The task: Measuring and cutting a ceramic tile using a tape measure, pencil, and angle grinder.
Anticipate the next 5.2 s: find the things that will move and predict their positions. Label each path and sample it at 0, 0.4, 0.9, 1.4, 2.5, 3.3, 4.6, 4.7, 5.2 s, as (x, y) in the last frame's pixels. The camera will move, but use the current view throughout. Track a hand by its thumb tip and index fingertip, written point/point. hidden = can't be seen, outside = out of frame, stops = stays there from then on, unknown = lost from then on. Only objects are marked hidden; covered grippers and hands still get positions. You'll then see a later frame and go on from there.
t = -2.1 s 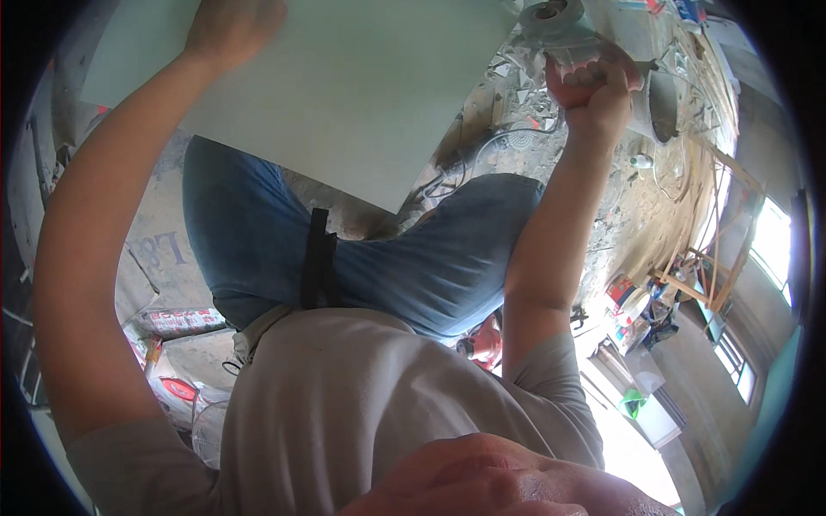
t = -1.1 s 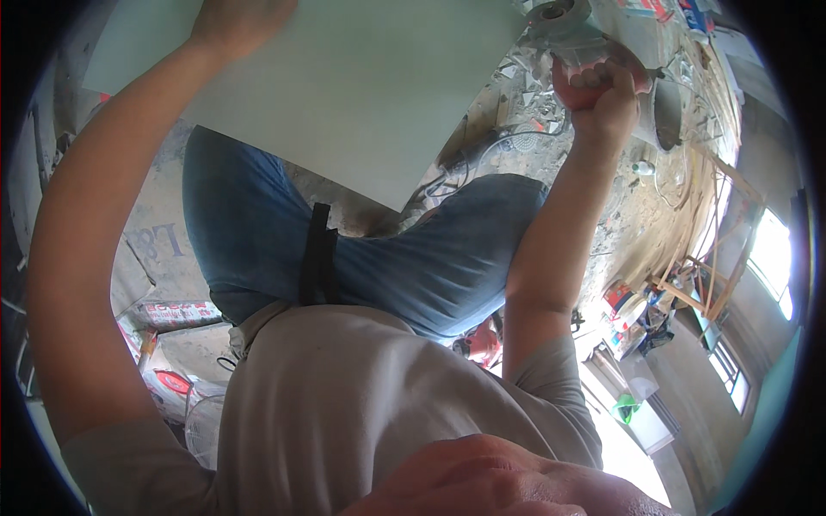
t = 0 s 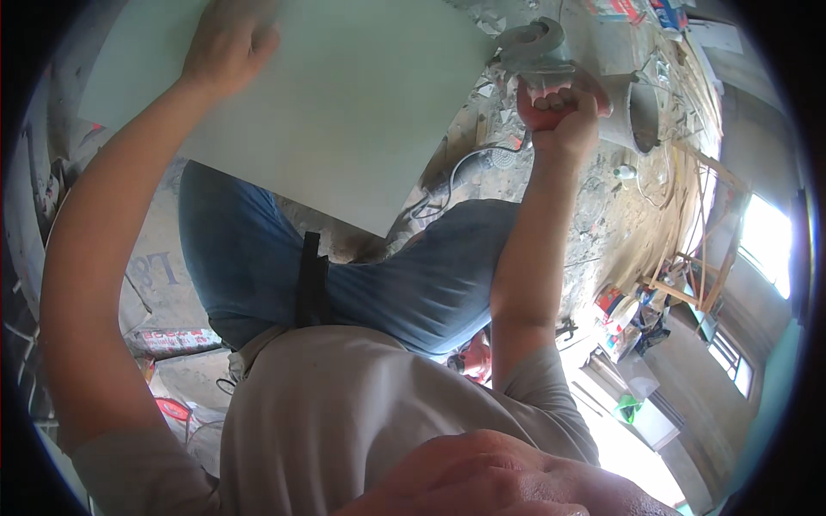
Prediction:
red-handled electric tile cutter: (550, 71) (552, 66) (553, 67) (552, 68) (546, 80) (542, 89) (537, 99) (537, 100) (534, 107)
right hand: (570, 91)/(564, 83) (570, 92)/(565, 84) (571, 91)/(570, 88) (573, 93)/(572, 93) (571, 104)/(567, 74) (565, 110)/(561, 101) (559, 121)/(556, 91) (559, 123)/(557, 92) (554, 130)/(553, 97)

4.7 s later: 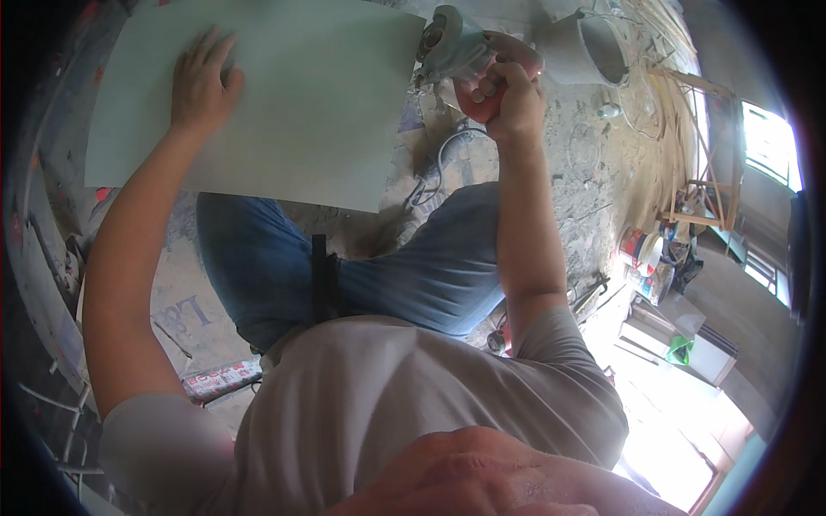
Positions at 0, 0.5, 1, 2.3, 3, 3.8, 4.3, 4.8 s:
red-handled electric tile cutter: (474, 57) (473, 63) (474, 68) (470, 74) (466, 82) (464, 99) (460, 109) (459, 115)
right hand: (500, 69)/(489, 44) (497, 76)/(488, 49) (500, 82)/(490, 59) (495, 87)/(485, 60) (491, 94)/(486, 82) (489, 111)/(481, 81) (482, 116)/(479, 112) (480, 123)/(477, 111)

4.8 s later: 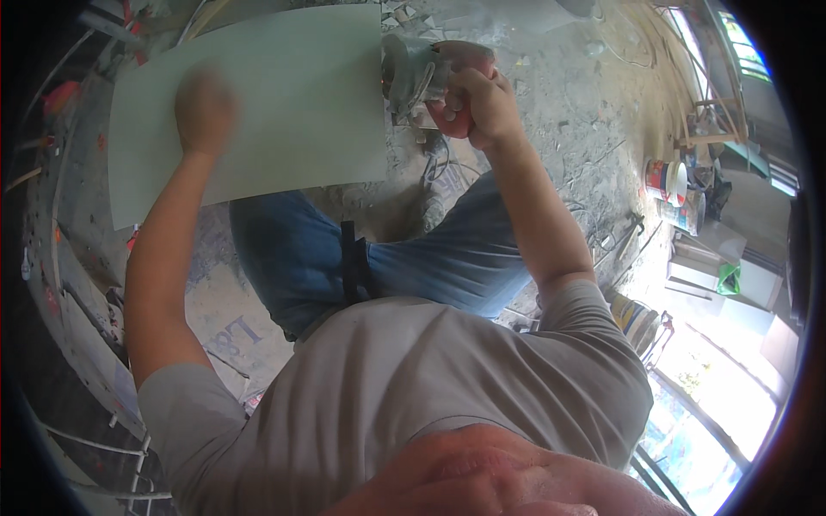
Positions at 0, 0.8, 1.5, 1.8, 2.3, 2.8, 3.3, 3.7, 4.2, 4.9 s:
red-handled electric tile cutter: (434, 76) (435, 88) (434, 103) (433, 106) (435, 116) (436, 127) (434, 137) (437, 144) (436, 154) (434, 160)
right hand: (454, 78)/(448, 69) (457, 93)/(443, 69) (457, 107)/(443, 80) (456, 113)/(444, 87) (461, 121)/(444, 92) (459, 131)/(446, 104) (460, 141)/(443, 111) (463, 150)/(447, 118) (462, 159)/(445, 125) (460, 165)/(444, 134)

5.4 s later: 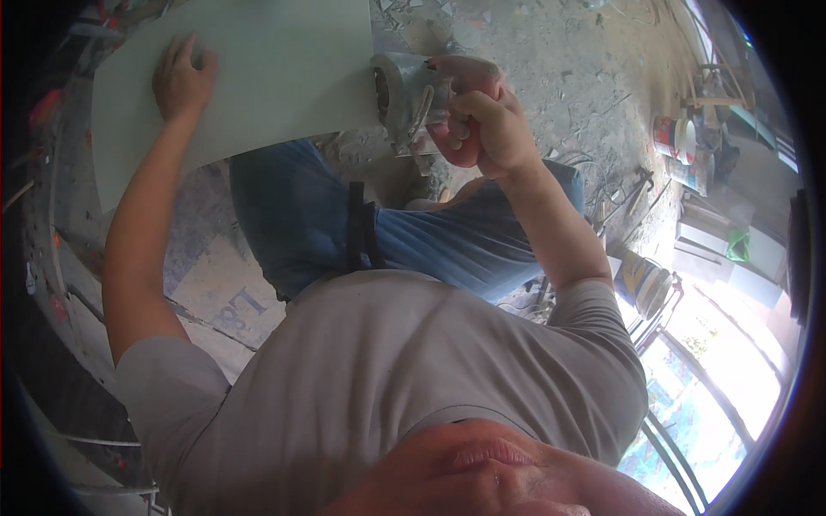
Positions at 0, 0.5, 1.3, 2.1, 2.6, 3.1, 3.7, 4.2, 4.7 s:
red-handled electric tile cutter: (431, 98) (433, 98) (527, 106) (511, 75) (509, 104) (511, 84) stops
dark angle grinder with orange pad: hidden hidden (444, 71) (444, 71) (444, 71) (444, 71) (455, 68) (523, 7) (466, 145)
right hand: (457, 101)/(441, 71) (463, 97)/(449, 77) (571, 93)/(557, 90) (519, 121)/(505, 115) (520, 140)/(508, 132) (446, 128)/(448, 128) (442, 79)/(435, 79) (533, 31)/(499, 38) (448, 155)/(463, 153)

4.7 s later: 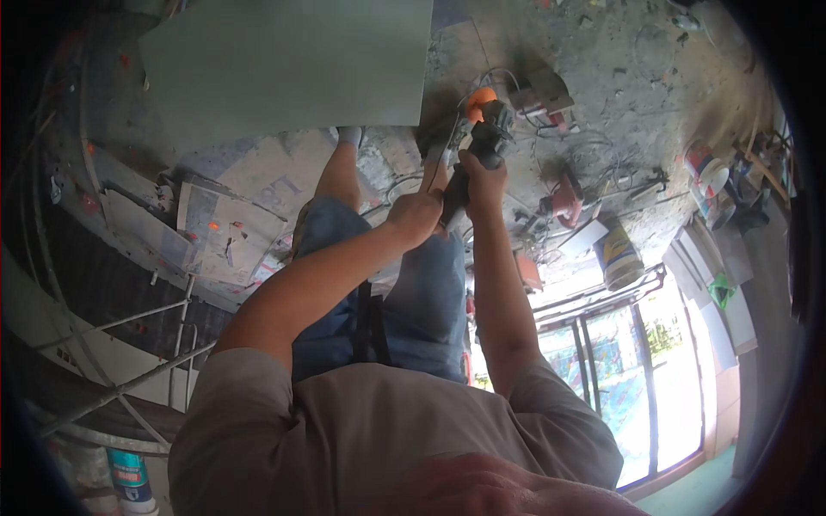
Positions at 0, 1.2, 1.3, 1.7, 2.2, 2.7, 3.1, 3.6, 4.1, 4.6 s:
dark angle grinder with orange pad: (478, 152) (449, 137) (451, 131) (461, 63) (463, 69) (471, 36) (469, 50) (456, 120) (467, 88) (444, 179)
left hand: (442, 233)/(433, 203) (335, 58)/(257, 22) (334, 60)/(259, 21) (334, 59)/(255, 21) (336, 58)/(252, 24) (336, 60)/(253, 24) stops
right hand: (463, 156)/(476, 150) (443, 142)/(445, 138) (444, 136)/(447, 131) (452, 71)/(457, 67) (455, 71)/(455, 69) (465, 35)/(460, 38) (460, 56)/(462, 54) (449, 122)/(447, 119) (458, 92)/(456, 90) (436, 180)/(437, 179)

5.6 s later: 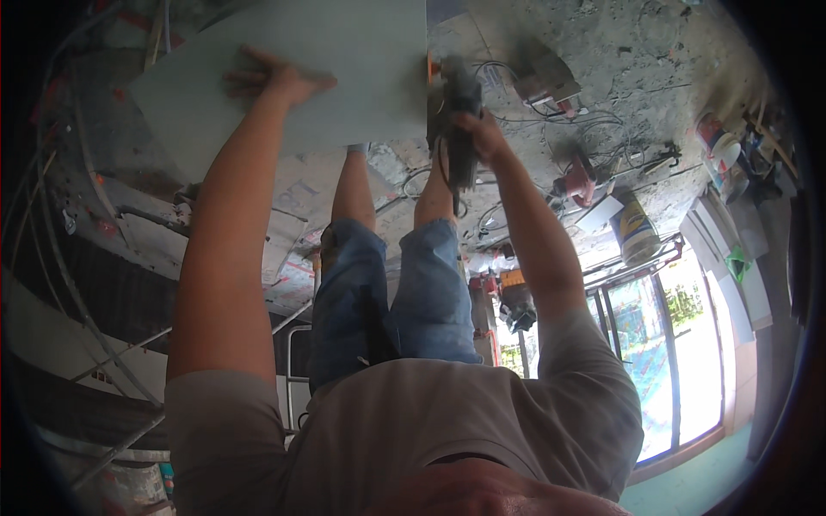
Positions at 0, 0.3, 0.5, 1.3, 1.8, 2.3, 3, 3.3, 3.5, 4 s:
dark angle grinder with orange pad: (461, 112) (469, 38) (470, 38) (464, 144) (463, 145) (478, 118) (505, 114) (480, 33) (472, 23) (527, 50)
left hand: (330, 82)/(242, 56) (332, 82)/(244, 54) (331, 81)/(242, 53) (331, 80)/(244, 52) (327, 77)/(241, 48) (443, 178)/(466, 150) (504, 148)/(493, 127) (481, 71)/(463, 53) (476, 50)/(463, 30) (524, 116)/(524, 101)
right hand: (453, 117)/(450, 110) (462, 38)/(451, 43) (461, 36)/(452, 41) (456, 149)/(452, 144) (454, 150)/(453, 149) (461, 120)/(463, 124) (513, 127)/(495, 117) (486, 114)/(476, 111) (472, 115)/(461, 113) (488, 125)/(477, 127)

